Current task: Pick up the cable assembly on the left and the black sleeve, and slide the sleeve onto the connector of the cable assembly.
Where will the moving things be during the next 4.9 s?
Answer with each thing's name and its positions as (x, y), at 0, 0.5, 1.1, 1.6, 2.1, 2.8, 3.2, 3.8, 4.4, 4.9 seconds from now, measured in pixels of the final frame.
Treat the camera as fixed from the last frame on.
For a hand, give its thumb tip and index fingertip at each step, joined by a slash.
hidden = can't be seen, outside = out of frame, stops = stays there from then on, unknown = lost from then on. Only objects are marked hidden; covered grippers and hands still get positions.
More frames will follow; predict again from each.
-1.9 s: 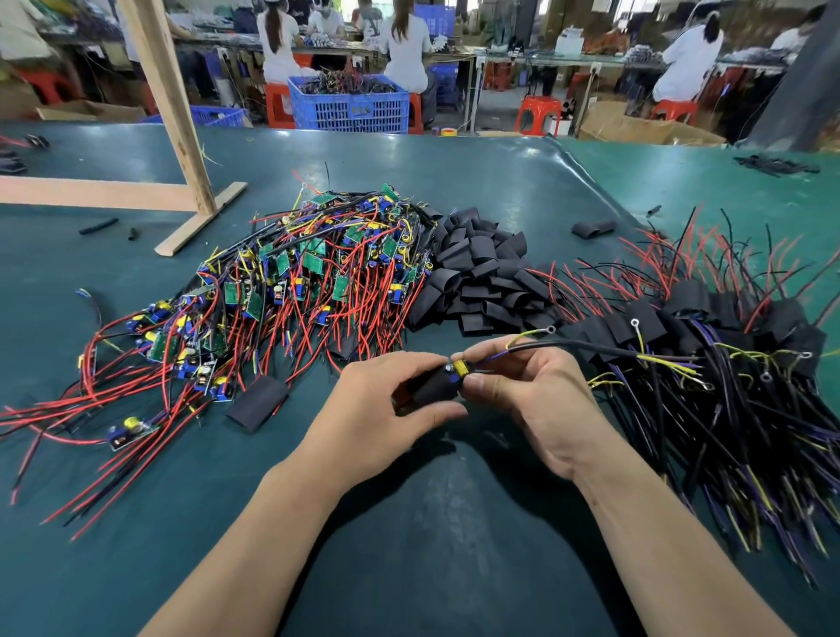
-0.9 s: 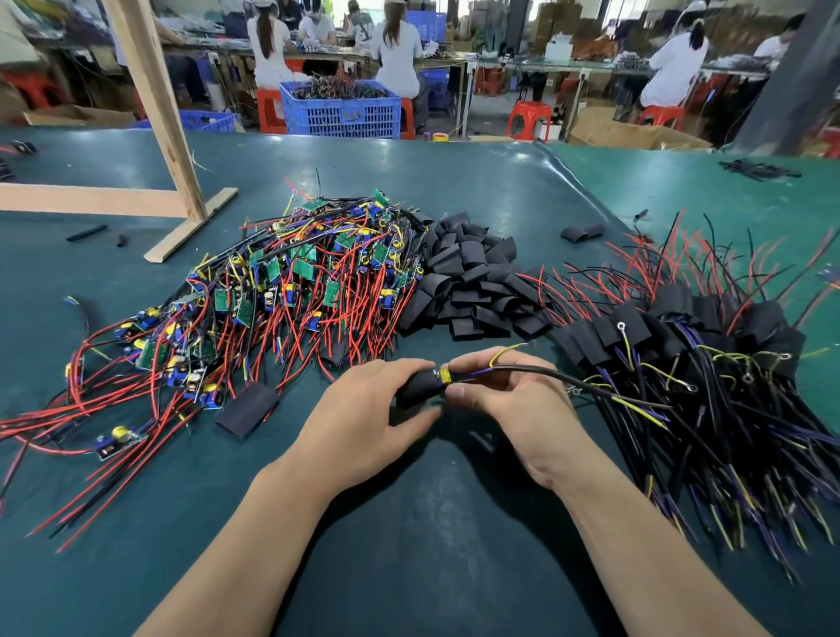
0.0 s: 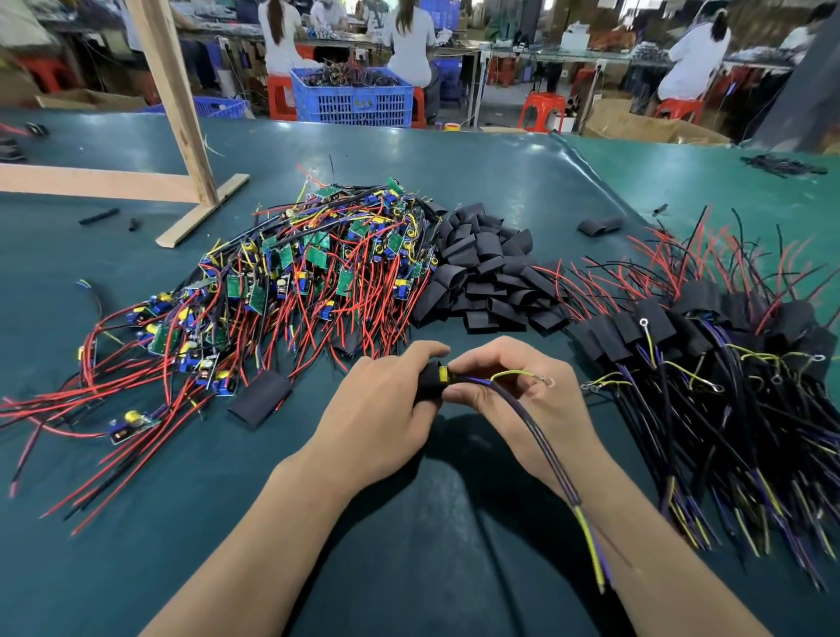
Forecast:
cable assembly with circuit board: (475, 381) (514, 346) (521, 345) (521, 349) (515, 346) (523, 348) (523, 349) (506, 360) (514, 352) (509, 359)
black sleeve: (429, 380) (458, 353) (461, 354) (462, 358) (462, 357) (466, 368) (464, 374) (442, 383) (462, 365) (455, 366)
left hand: (434, 388)/(450, 336) (448, 374)/(446, 333) (436, 372)/(443, 337) (436, 373)/(445, 341) (446, 380)/(448, 343) (465, 384)/(456, 342) (466, 390)/(461, 349) (474, 392)/(465, 350) (472, 373)/(448, 336) (456, 380)/(451, 341)
right hand: (444, 395)/(453, 371) (481, 359)/(489, 337) (499, 362)/(487, 342) (496, 368)/(481, 349) (494, 357)/(472, 338) (489, 348)/(487, 359) (486, 345)/(473, 363) (467, 350)/(446, 372) (477, 346)/(473, 350) (479, 358)/(477, 358)

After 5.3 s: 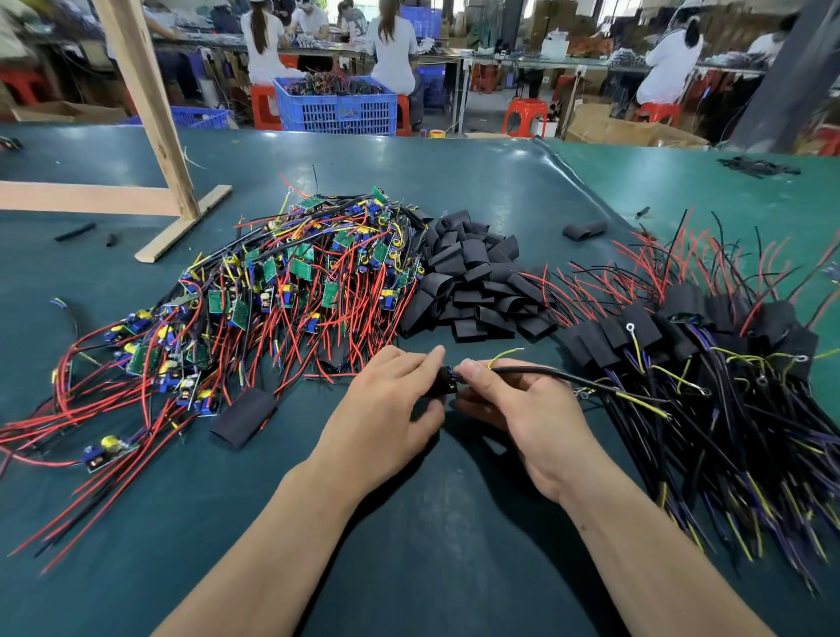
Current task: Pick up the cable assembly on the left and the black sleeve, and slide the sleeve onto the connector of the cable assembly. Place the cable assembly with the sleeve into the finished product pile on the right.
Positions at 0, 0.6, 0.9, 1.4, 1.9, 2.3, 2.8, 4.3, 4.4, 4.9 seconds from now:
cable assembly with circuit board: (492, 369) (487, 372) (495, 351) (475, 372) (483, 368) (485, 369) (483, 373) (743, 379) stops
black sleeve: (440, 382) (434, 392) (436, 354) (430, 339) (444, 346) (446, 354) (441, 363) (745, 314) stops
left hand: (431, 399)/(434, 349) (448, 393)/(445, 336) (450, 353)/(424, 340) (412, 340)/(419, 324) (433, 353)/(439, 334) (433, 349)/(440, 338) (432, 349)/(445, 335) (441, 357)/(450, 330) (444, 358)/(452, 336) (433, 352)/(443, 335)
right hand: (461, 367)/(457, 375) (455, 364)/(447, 375) (467, 355)/(466, 348) (452, 362)/(446, 351) (462, 364)/(459, 359) (457, 362)/(464, 360) (452, 369)/(461, 370) (701, 287)/(641, 286) (700, 292)/(627, 288) (503, 331)/(488, 358)

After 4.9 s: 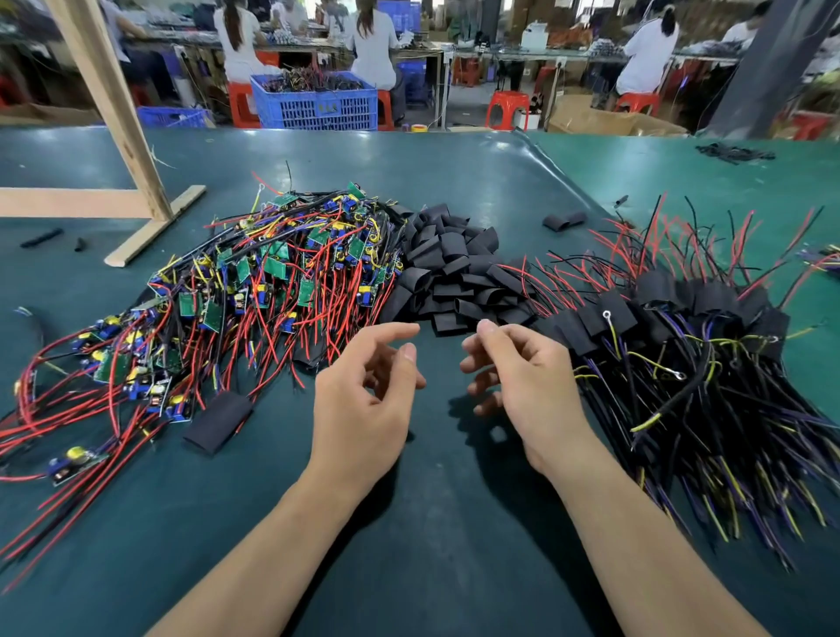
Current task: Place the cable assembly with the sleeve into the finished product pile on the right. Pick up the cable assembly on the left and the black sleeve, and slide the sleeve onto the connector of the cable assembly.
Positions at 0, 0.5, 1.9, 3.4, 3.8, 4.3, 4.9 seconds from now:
cable assembly with circuit board: hidden hidden (232, 326) (451, 363) (451, 356) (546, 321) (554, 322)
left hand: (408, 347)/(418, 329) (305, 346)/(289, 341) (249, 324)/(216, 313) (444, 394)/(429, 393) (429, 359)/(436, 334) (397, 276)/(414, 262) (405, 295)/(425, 277)
right hand: (480, 324)/(465, 351) (476, 328)/(462, 362) (479, 342)/(470, 374) (441, 370)/(430, 350) (457, 355)/(436, 340) (562, 321)/(538, 327) (573, 323)/(550, 332)

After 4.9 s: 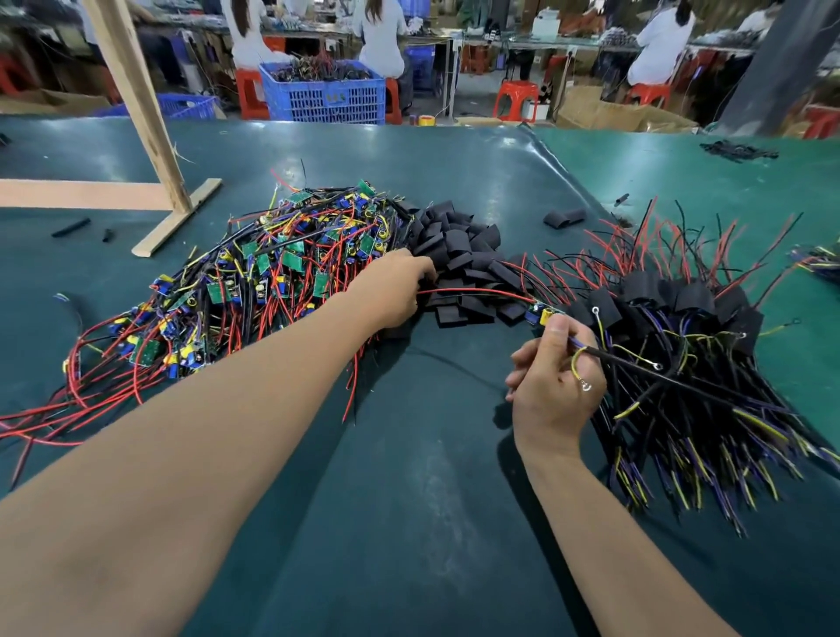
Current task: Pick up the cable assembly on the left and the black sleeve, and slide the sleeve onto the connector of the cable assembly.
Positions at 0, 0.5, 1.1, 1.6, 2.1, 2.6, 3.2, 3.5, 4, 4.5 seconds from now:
cable assembly with circuit board: (545, 317) (554, 317) (535, 324) (522, 333) (509, 335) (495, 346) (464, 352) (439, 352) (441, 352) (443, 361)
black sleeve: (425, 278) (383, 259) (399, 410) (342, 343) (342, 343) (369, 355) (391, 364) (412, 365) (412, 366) (419, 365)
left hand: (411, 288)/(430, 272) (365, 288)/(382, 263) (380, 410)/(432, 399) (345, 360)/(351, 313) (353, 359)/(353, 313) (370, 374)/(375, 332) (397, 381)/(400, 338) (408, 371)/(415, 339) (411, 381)/(407, 359) (414, 377)/(409, 372)
right hand: (562, 318)/(541, 325) (573, 318)/(555, 328) (557, 317)/(539, 337) (540, 322)/(525, 343) (528, 322)/(516, 347) (517, 330)/(502, 354) (481, 333)/(470, 364) (453, 341)/(451, 366) (448, 349)/(450, 351) (439, 359)/(447, 357)

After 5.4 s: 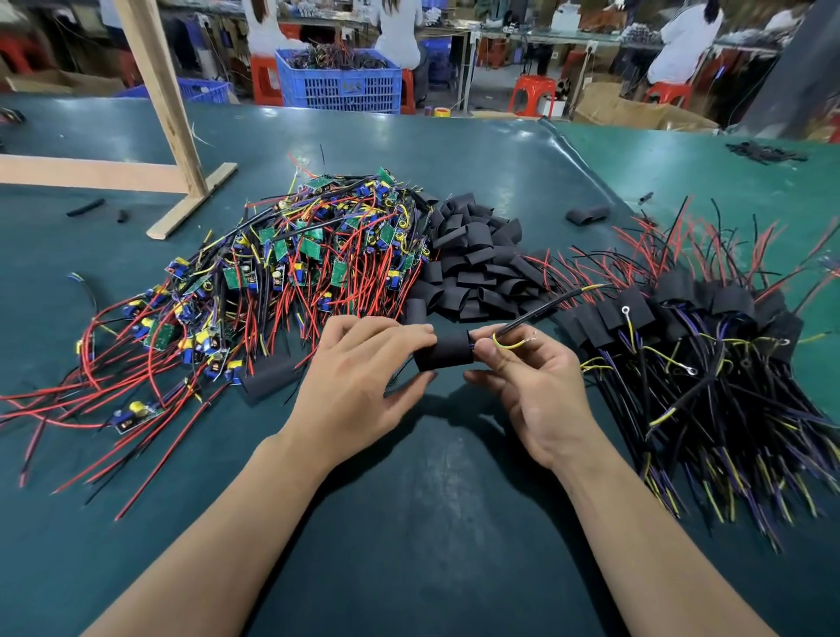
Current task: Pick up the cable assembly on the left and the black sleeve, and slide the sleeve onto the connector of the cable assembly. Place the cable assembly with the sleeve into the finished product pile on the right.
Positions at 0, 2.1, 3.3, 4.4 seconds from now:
cable assembly with circuit board: (479, 343) (720, 322) stops
black sleeve: (445, 348) (701, 283) stops
cable assembly with circuit board: hidden hidden (392, 220) (440, 350)
left hand: (427, 363)/(427, 334) (466, 248)/(461, 253) (371, 244)/(379, 225) (458, 312)/(468, 314)
right hand: (478, 349)/(476, 341) (479, 337)/(477, 342) (471, 344)/(468, 350) (463, 343)/(450, 326)

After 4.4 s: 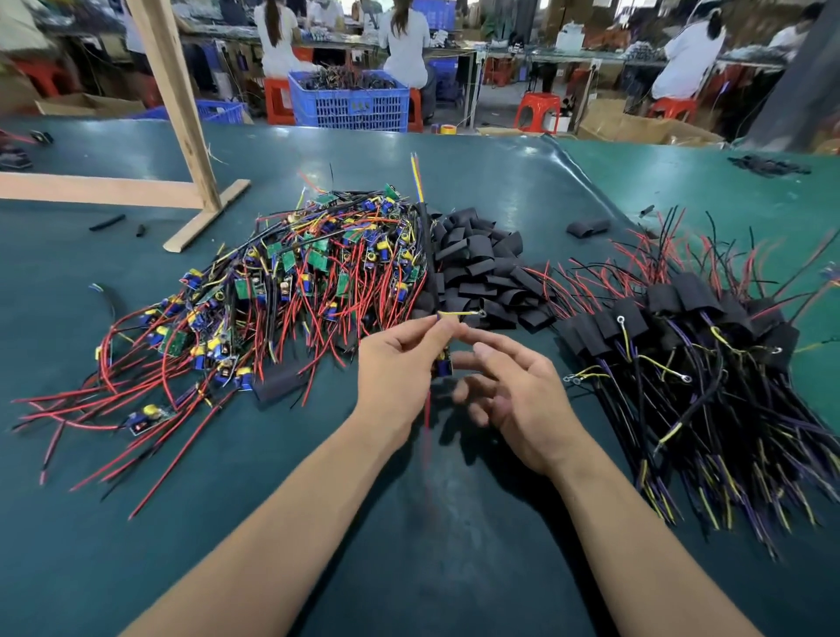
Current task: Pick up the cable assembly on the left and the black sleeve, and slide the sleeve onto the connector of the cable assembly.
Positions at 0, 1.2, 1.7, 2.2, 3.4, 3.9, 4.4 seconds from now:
cable assembly with circuit board: (440, 357) (555, 319) (556, 329) (559, 332) stops
black sleeve: hidden (422, 382) (380, 380) (370, 386) (383, 353) (383, 343) (383, 350)
left hand: (457, 321)/(467, 323) (448, 391)/(427, 370) (416, 390)/(411, 354) (399, 405)/(401, 363) (394, 374)/(400, 336) (401, 361)/(394, 320) (398, 369)/(396, 332)
right hand: (462, 350)/(449, 334) (528, 323)/(541, 297) (524, 324)/(541, 316) (516, 330)/(542, 317) (520, 327)/(532, 316) (514, 332)/(531, 322) (516, 333)/(533, 321)

